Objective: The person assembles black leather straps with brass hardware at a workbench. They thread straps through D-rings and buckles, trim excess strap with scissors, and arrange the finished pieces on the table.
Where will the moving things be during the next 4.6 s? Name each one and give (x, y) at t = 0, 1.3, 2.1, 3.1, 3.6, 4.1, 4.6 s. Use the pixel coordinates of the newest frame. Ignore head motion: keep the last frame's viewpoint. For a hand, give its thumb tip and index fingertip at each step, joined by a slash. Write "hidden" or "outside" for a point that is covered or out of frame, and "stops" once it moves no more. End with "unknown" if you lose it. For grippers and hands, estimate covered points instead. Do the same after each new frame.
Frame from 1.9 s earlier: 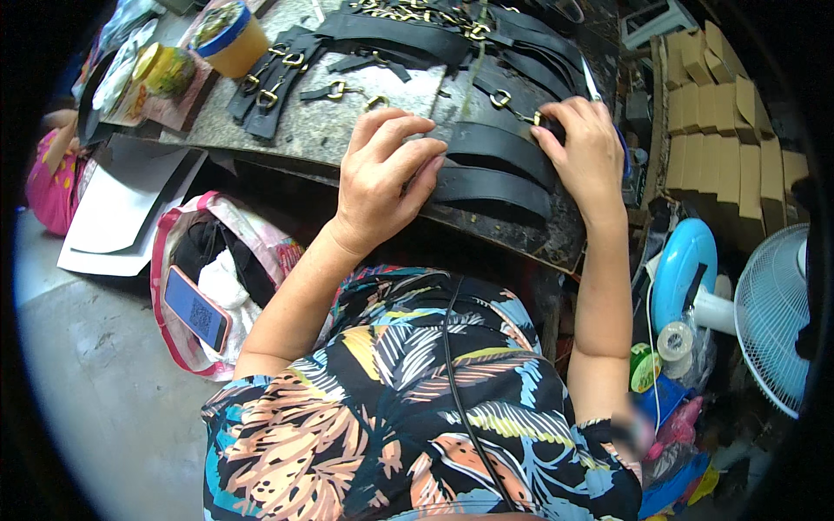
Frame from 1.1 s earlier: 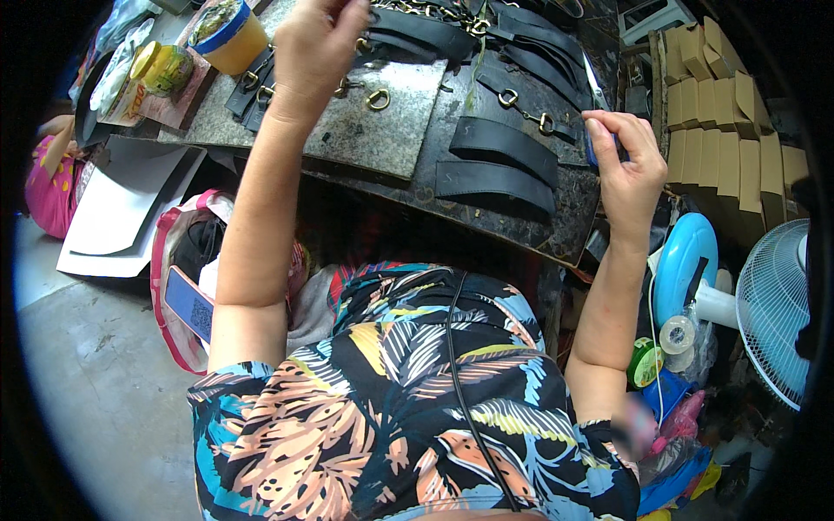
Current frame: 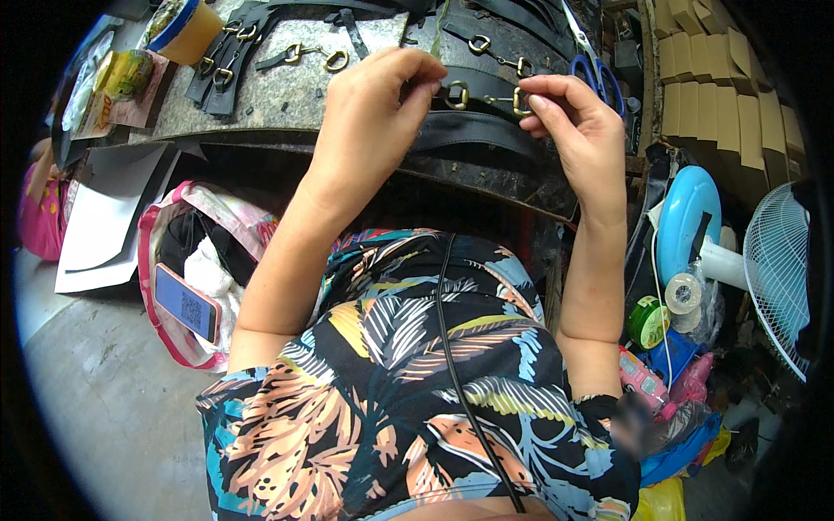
thin black strap with brass horsebit buckle: (489, 99) (467, 134) (488, 93) (482, 88) (482, 88) (482, 88) (441, 81)
left hand: (430, 87)/(434, 73) (401, 125)/(411, 108) (414, 76)/(425, 61) (362, 102)/(380, 81) (367, 102)/(385, 79) (402, 90)/(414, 72) (394, 77)/(407, 54)
right hand: (530, 99)/(522, 84) (532, 145)/(528, 133) (561, 116)/(556, 106) (546, 106)/(540, 96) (544, 74)/(547, 57) (540, 83)/(540, 70) (445, 85)/(442, 66)

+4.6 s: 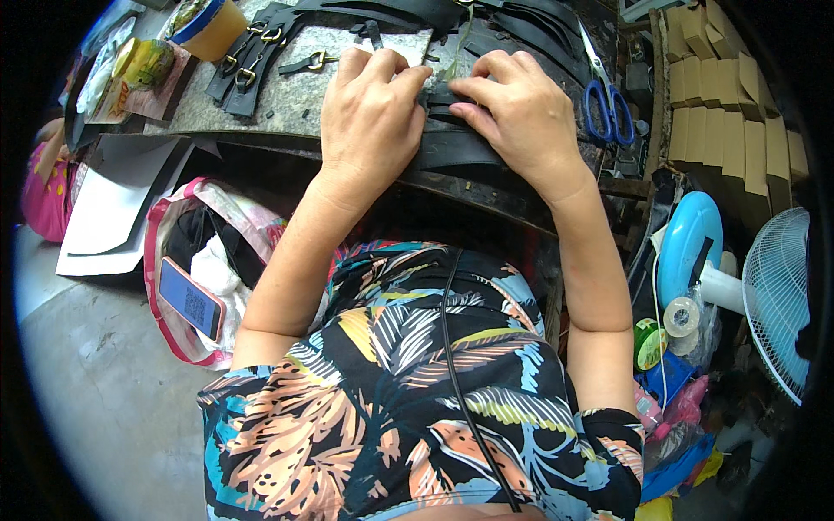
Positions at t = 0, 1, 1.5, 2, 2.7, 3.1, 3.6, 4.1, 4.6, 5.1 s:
blue-handled scissors: (599, 85) (599, 85) (599, 85) (599, 85) (618, 104) (579, 180) (581, 189) (578, 185) (607, 151) (596, 73)
thin black strap with brass horsebit buckle: (459, 99) (497, 105) (498, 110) (500, 117) (502, 99) (497, 102) (497, 112) (498, 107) (497, 133) (497, 107)
left hand: (414, 92)/(428, 70) (499, 106)/(502, 110) (494, 112)/(497, 116) (484, 105)/(490, 99) (495, 78)/(499, 77) (509, 78)/(515, 78) (517, 88)/(522, 88) (513, 81)/(509, 84) (469, 123)/(491, 115) (503, 116)/(516, 97)
right hand: (463, 103)/(461, 85) (509, 109)/(511, 98) (506, 121)/(511, 112) (517, 113)/(510, 116) (607, 152)/(607, 124) (568, 231)/(597, 197) (571, 243)/(589, 217) (571, 222)/(583, 219) (577, 192)/(589, 180) (537, 114)/(558, 87)

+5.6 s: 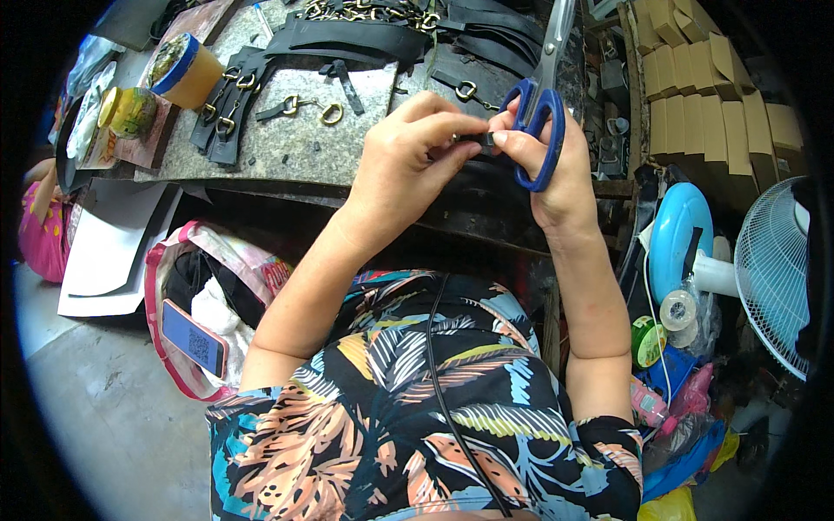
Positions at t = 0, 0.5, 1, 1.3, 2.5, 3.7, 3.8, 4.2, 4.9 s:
blue-handled scissors: (545, 85) (532, 92) (545, 94) (557, 90) (546, 219) (556, 92) stops
thin black strap with brass horsebit buckle: (467, 138) (457, 153) (470, 151) (475, 153) (453, 159) (484, 131) (481, 128) (467, 136) (466, 136)
left hand: (475, 148)/(475, 130) (462, 154)/(455, 146) (471, 148)/(465, 148) (480, 150)/(480, 146) (485, 145)/(477, 142) (491, 148)/(492, 98) (483, 147)/(486, 110) (449, 143)/(456, 124) (427, 127)/(424, 122)
right hand: (495, 135)/(505, 103) (477, 142)/(492, 111) (490, 141)/(504, 111) (492, 141)/(518, 108) (543, 265)/(563, 245) (520, 100)/(493, 99) (534, 99)/(503, 99) (521, 128)/(516, 131) (529, 134)/(540, 127)

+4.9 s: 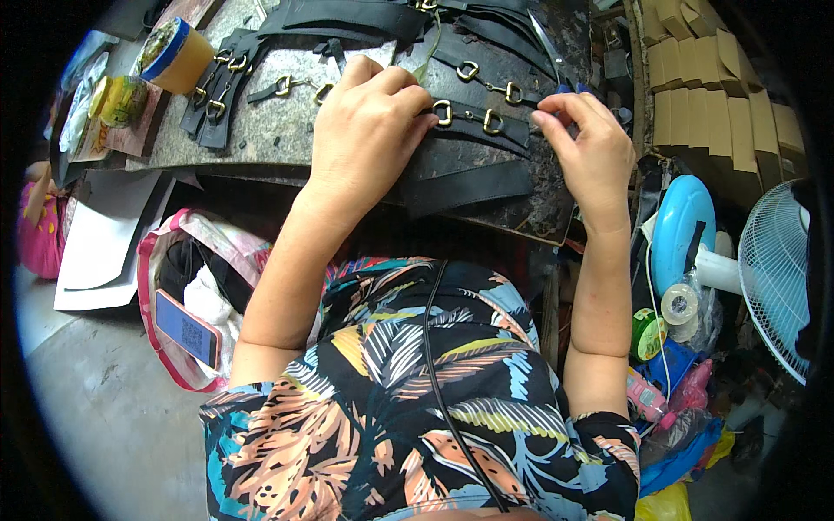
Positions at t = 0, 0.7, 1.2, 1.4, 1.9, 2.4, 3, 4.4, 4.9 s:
blue-handled scissors: (560, 74) (560, 74) (560, 74) (560, 74) (564, 83) (580, 126) (571, 192) (567, 188) (564, 205)
thin black strap with brass horsebit buckle: (490, 85) (491, 102) (492, 115) (487, 121) (480, 101) (463, 82) (472, 91) (476, 91) (481, 92)
left hand: (426, 108)/(423, 102) (507, 108)/(508, 91) (491, 118)/(499, 117) (498, 126)/(493, 126) (502, 105)/(499, 105) (483, 75)/(483, 84) (494, 78)/(495, 90) (497, 94)/(494, 76) (502, 97)/(502, 79)
right hand: (533, 118)/(544, 111) (528, 111)/(525, 92) (540, 117)/(532, 110) (539, 122)/(527, 118) (572, 107)/(579, 93) (576, 189)/(576, 161) (557, 265)/(565, 226) (550, 240)/(589, 207) (554, 261)/(564, 236)

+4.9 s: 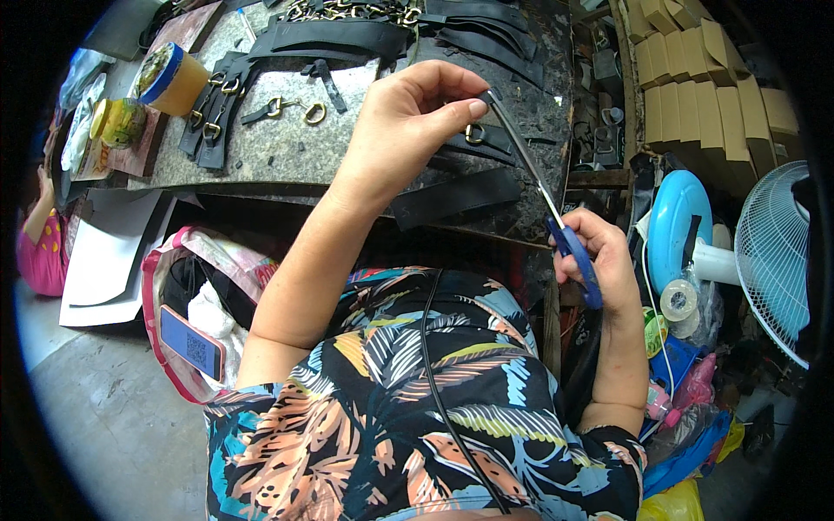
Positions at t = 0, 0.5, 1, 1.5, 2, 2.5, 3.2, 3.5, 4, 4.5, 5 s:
blue-handled scissors: (551, 208) (556, 205) (556, 202) (562, 208) (560, 212) (559, 212) (582, 122) (536, 101) (556, 92) (580, 81) (573, 80)
thin black strap with brass horsebit buckle: (461, 104) (464, 108) (451, 123) (476, 114) (482, 115) (486, 120) (483, 102) (472, 103) (460, 103) (481, 131) (480, 135)
left hand: (483, 107)/(483, 89) (483, 112)/(484, 92) (465, 78)/(485, 82) (494, 112)/(497, 81) (500, 118)/(503, 66) (508, 117)/(508, 63) (478, 53)/(466, 21) (452, 61)/(445, 42) (435, 62)/(423, 41) (493, 144)/(499, 130) (489, 129)/(483, 136)
right hand: (545, 265)/(554, 239) (568, 267)/(554, 245) (563, 248)/(557, 243) (571, 257)/(559, 248) (570, 264)/(558, 253) (548, 258)/(560, 242) (514, 181)/(549, 140) (465, 163)/(501, 120) (494, 135)/(516, 113) (524, 127)/(539, 99) (506, 132)/(535, 95)

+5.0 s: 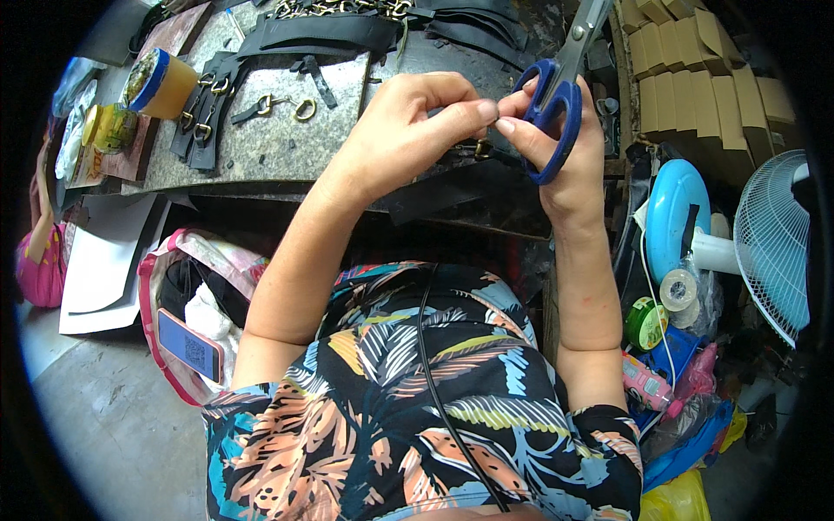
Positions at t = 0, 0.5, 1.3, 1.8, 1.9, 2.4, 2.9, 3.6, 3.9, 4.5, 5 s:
blue-handled scissors: (566, 68) (564, 65) (530, 199) (539, 202) (545, 171) (521, 90) (510, 70) stops
thin black strap with brass horsebit buckle: (472, 126) (458, 124) (432, 90) (440, 97) (429, 93) (412, 98) (423, 109) (457, 124) (449, 108) (455, 100) (454, 97)
left hand: (481, 120)/(475, 127) (483, 122)/(473, 128) (461, 82)/(467, 84) (465, 91)/(465, 96) (468, 85)/(462, 93) (427, 89)/(431, 66) (448, 108)/(443, 57) (430, 129)/(431, 108) (415, 96)/(412, 76) (401, 101)/(404, 92) (394, 92)/(398, 78)
right hand: (498, 122)/(527, 84) (500, 121)/(524, 92) (510, 248)/(534, 220) (523, 231)/(543, 221) (537, 197)/(551, 194) (521, 109)/(541, 111) (510, 91)/(515, 80) (517, 115)/(520, 117) (504, 110)/(516, 114) (508, 109)/(522, 110) (509, 103)/(522, 102)

